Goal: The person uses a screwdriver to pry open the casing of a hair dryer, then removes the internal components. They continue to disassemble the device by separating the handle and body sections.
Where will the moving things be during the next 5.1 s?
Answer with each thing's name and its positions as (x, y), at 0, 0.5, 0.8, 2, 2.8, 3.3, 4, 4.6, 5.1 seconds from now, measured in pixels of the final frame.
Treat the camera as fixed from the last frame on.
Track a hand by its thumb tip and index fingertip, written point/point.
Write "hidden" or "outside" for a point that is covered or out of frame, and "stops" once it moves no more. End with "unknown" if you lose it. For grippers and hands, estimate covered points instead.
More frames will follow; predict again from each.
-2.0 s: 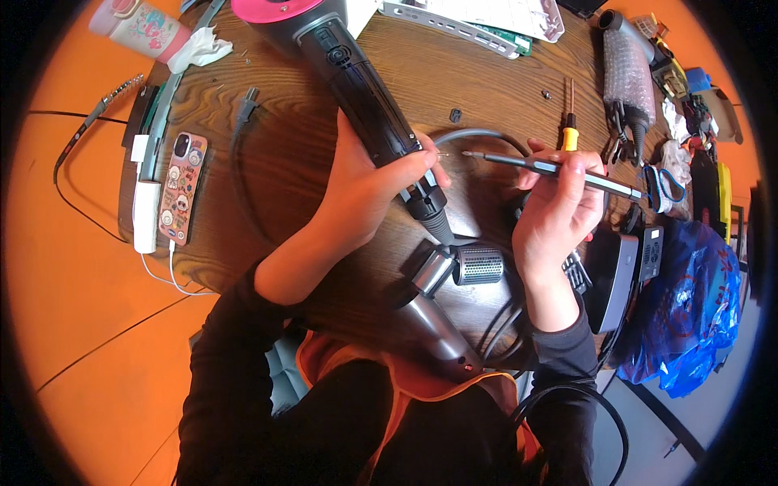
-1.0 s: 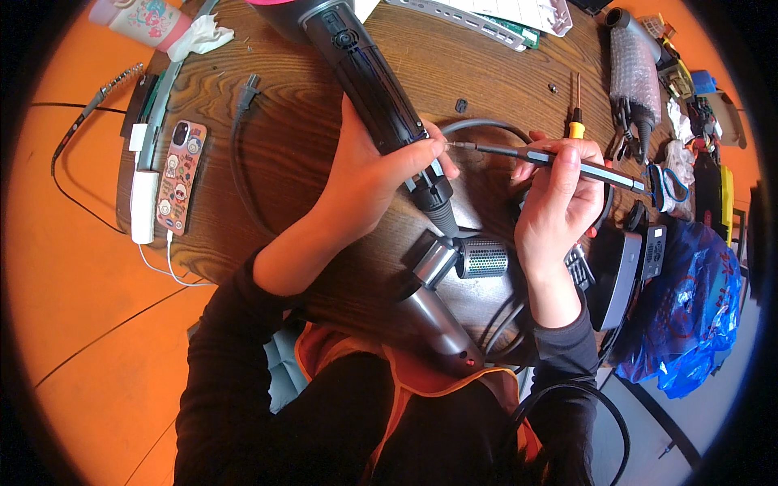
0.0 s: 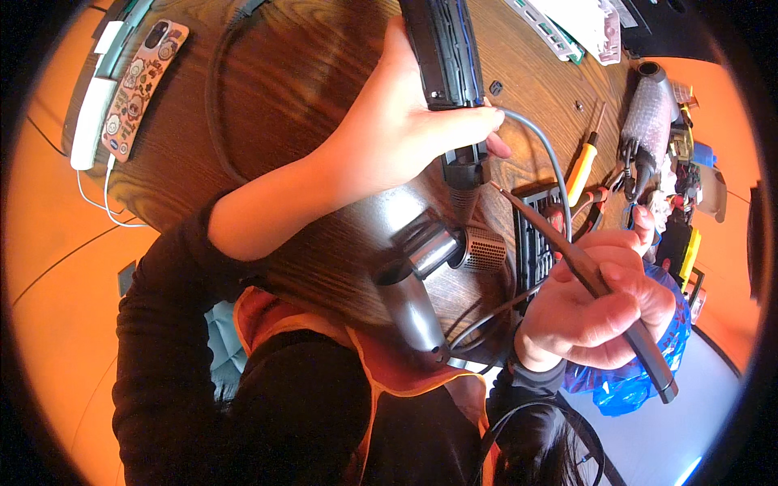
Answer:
pink and black hair dryer: (440, 30) (448, 34) (450, 34) (450, 27) (437, 28) (437, 26) (492, 11) outside outside
gray precision screwdriver: (590, 277) (585, 257) (585, 258) (584, 259) (562, 202) (558, 193) (578, 175) (569, 180) (557, 166)
left hand: (495, 114)/(470, 33) (494, 123)/(464, 38) (498, 128)/(461, 43) (503, 113)/(469, 44) (510, 109)/(490, 28) (517, 99)/(518, 56) (497, 105)/outside (485, 144)/outside (473, 121)/(479, 64)
right hand: (628, 299)/(613, 267) (612, 262)/(598, 248) (578, 237)/(563, 249) (550, 258)/(555, 242) (512, 202)/(541, 188) (483, 179)/(550, 168) (528, 161)/(570, 147) (488, 162)/(561, 160) (489, 142)/(548, 138)

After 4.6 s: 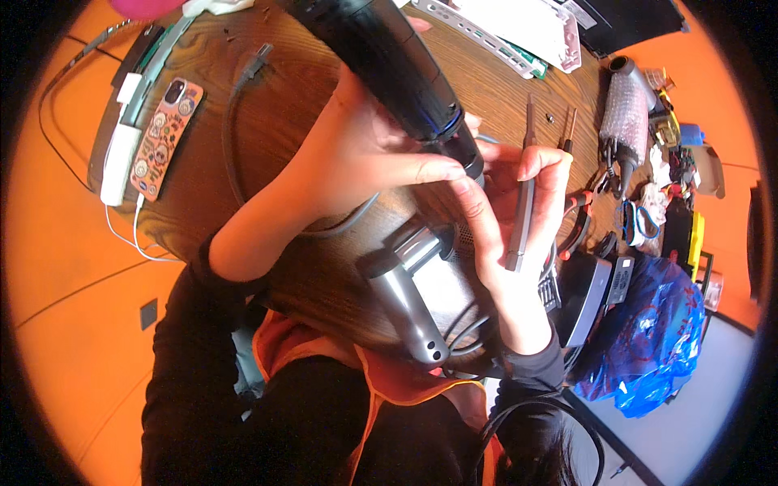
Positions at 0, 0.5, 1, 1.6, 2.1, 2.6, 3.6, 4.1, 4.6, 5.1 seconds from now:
pink and black hair dryer: (362, 39) (322, 27) (291, 10) (261, 16) (287, 20) (307, 14) (315, 15) (333, 19) (339, 20) (339, 26)
gray precision screwdriver: (526, 185) (515, 175) (593, 164) (515, 129) (417, 87) (467, 76) (439, 78) (487, 95) (495, 102) (489, 98)
left hand: (446, 168)/(428, 33) (437, 151)/(437, 101) (380, 98)/(348, 49) (354, 108)/(327, 57) (371, 101)/(338, 47) (388, 95)/(355, 43) (396, 99)/(364, 41) (409, 104)/(370, 41) (414, 112)/(381, 48) (409, 111)/(379, 57)
right hand: (453, 183)/(516, 169) (449, 165)/(504, 152) (607, 148)/(582, 129) (475, 115)/(468, 99) (412, 102)/(408, 99) (439, 86)/(457, 78) (432, 104)/(427, 91) (439, 92)/(478, 88) (430, 94)/(477, 90) (423, 103)/(463, 93)

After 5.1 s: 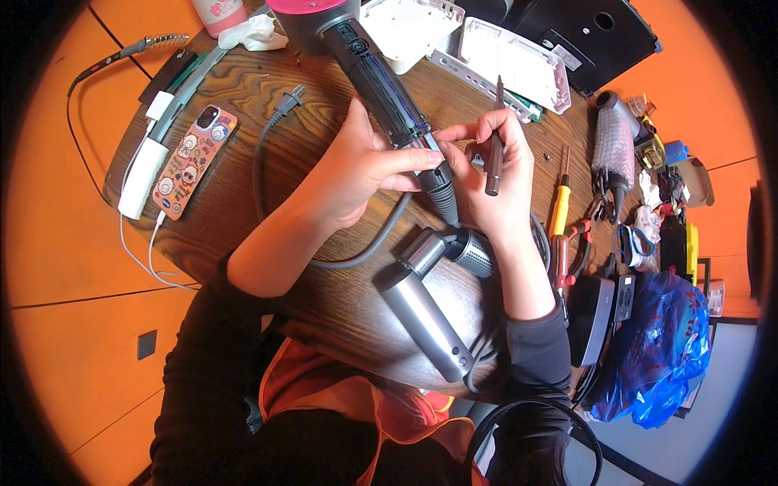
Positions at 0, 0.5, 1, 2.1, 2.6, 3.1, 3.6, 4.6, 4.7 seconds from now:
pink and black hair dryer: (372, 73) (364, 72) (359, 74) (359, 71) (357, 73) (358, 76) (353, 74) stops
gray precision screwdriver: (497, 139) (505, 140) (502, 141) (496, 142) (496, 145) (526, 133) (527, 137) (539, 155) (539, 155)
left hand: (432, 150)/(403, 104) (428, 150)/(401, 101) (421, 149)/(394, 103) (417, 143)/(389, 104) (421, 140)/(390, 107) (418, 141)/(394, 106) (417, 132)/(393, 106) stops
right hand: (441, 145)/(475, 135) (449, 144)/(490, 139) (448, 144)/(488, 140) (438, 147)/(474, 146) (438, 151)/(468, 157) (528, 134)/(512, 86) (524, 125)/(510, 116) (517, 142)/(512, 137) (521, 143)/(516, 137)

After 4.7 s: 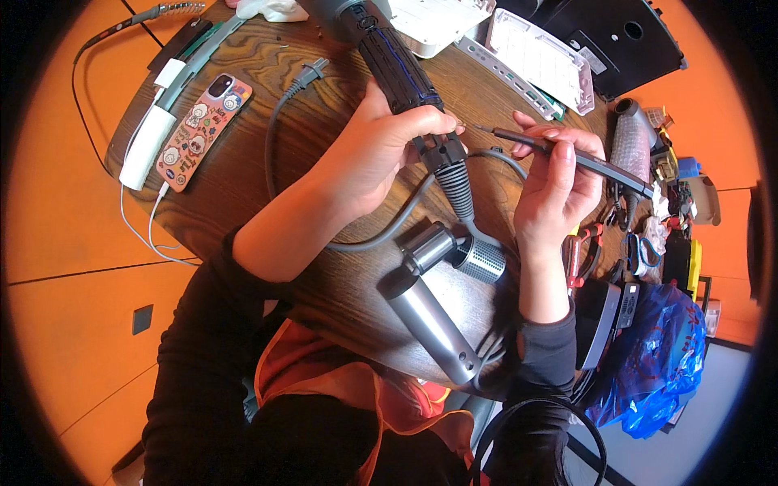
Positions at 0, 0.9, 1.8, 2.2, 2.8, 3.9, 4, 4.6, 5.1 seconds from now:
pink and black hair dryer: (381, 49) (381, 49) (380, 49) (379, 49) (380, 48) (392, 49) stops
gray precision screwdriver: (569, 154) (558, 154) (559, 145) (555, 141) (606, 182) (543, 247) (543, 246) (583, 188) (587, 181)
tiny screw: (463, 125) (459, 122) (462, 125) (461, 120) (510, 139) hidden hidden hidden hidden
left hand: (443, 115)/(427, 91) (444, 114)/(425, 90) (446, 115)/(426, 88) (444, 111)/(424, 85) (460, 112)/(439, 74) (466, 118)/(427, 69) (465, 118)/(427, 66) (477, 124)/(421, 66) (465, 120)/(421, 64)
right hand: (552, 140)/(547, 133) (537, 140)/(538, 130) (541, 132)/(540, 125) (545, 127)/(539, 122) (614, 165)/(606, 158) (482, 205)/(510, 199) (480, 204)/(508, 196) (528, 157)/(616, 118) (503, 168)/(524, 144)

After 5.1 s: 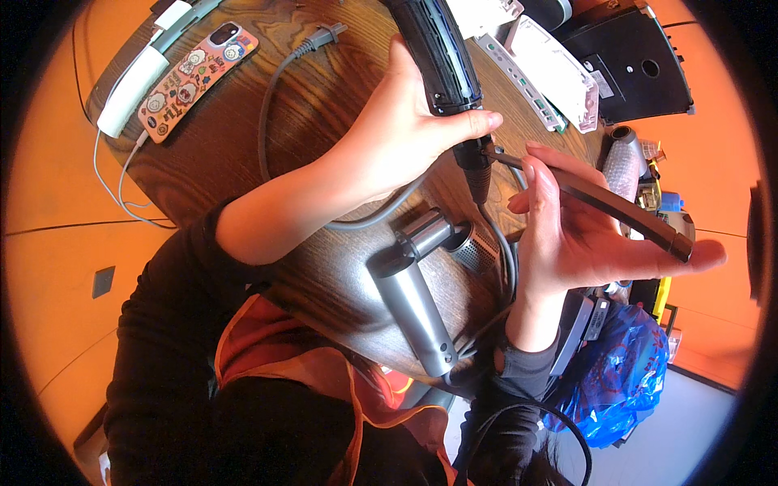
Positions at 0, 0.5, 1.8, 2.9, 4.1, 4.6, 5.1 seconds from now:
gray precision screwdriver: (598, 198) (597, 181) (593, 186) (598, 187) (591, 235) (628, 205) (625, 214)
left hand: (482, 115)/(448, 49) (493, 123)/(444, 56) (485, 113)/(446, 54) (491, 117)/(443, 59) (501, 115)/(452, 57) (508, 137)/(465, 61) (506, 128)/(462, 63)
right hand: (519, 170)/(544, 151) (593, 164)/(697, 186) (568, 168)/(705, 208) (562, 156)/(715, 224) (521, 196)/(549, 173) (578, 180)/(731, 260) (556, 183)/(607, 173)

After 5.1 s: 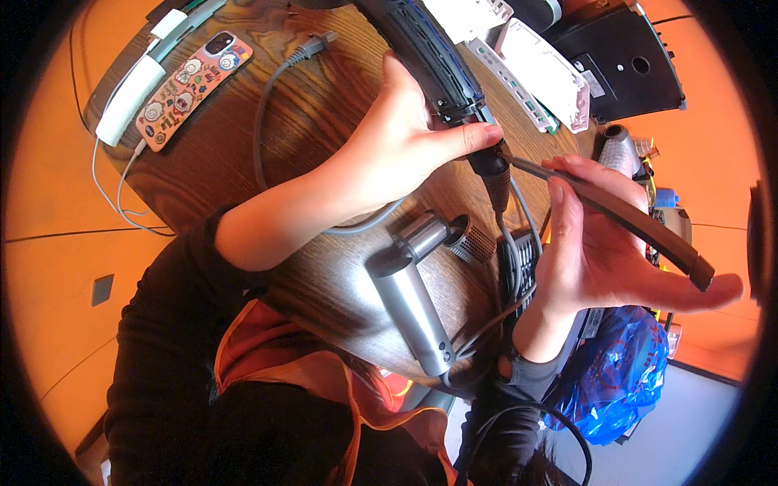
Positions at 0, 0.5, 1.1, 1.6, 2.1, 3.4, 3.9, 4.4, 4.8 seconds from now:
pink and black hair dryer: (416, 36) (419, 35) (424, 37) (413, 40) (413, 42) (415, 44) (404, 36) (359, 8) (340, 2)
gray precision screwdriver: (614, 210) (615, 198) (604, 220) (604, 209) (600, 176) (655, 243) (664, 249) (587, 159) (577, 161)
left hand: (496, 131)/(452, 68) (488, 132)/(450, 58) (484, 136)/(465, 57) (477, 131)/(461, 66) (474, 133)/(442, 83) (474, 138)/(465, 66) (477, 142)/(483, 76) (467, 114)/(483, 72) (464, 107)/(480, 74)
right hand: (545, 183)/(595, 170) (574, 172)/(725, 240) (534, 187)/(611, 173) (531, 171)/(604, 155) (562, 156)/(701, 171) (629, 208)/(718, 271) (641, 210)/(723, 272) (603, 154)/(596, 135) (589, 154)/(577, 133)

